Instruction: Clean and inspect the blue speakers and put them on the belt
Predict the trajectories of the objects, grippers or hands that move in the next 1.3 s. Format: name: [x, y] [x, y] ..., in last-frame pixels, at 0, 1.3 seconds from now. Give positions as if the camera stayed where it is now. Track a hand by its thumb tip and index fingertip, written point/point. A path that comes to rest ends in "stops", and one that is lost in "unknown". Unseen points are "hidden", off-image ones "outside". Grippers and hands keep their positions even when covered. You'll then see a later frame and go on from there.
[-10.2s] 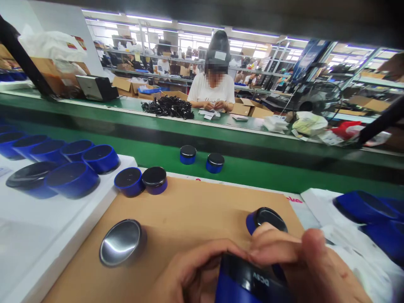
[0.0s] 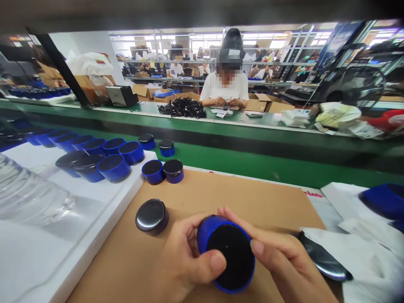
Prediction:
blue speaker with black cap: [226, 251] [213, 242]
left hand: [230, 262]/[235, 228] [219, 252]/[205, 214]
right hand: [244, 236]/[229, 215] [228, 236]/[217, 216]

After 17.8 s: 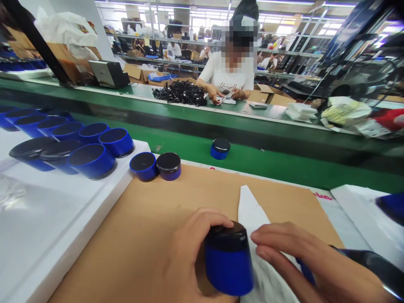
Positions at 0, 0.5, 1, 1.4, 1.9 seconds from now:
blue speaker with black cap: [229, 257] [223, 249] [223, 249] [223, 250] [226, 255]
left hand: [232, 285]/[238, 230] [221, 263]/[232, 225] [217, 270]/[233, 229] [216, 272]/[234, 230] [221, 272]/[231, 225]

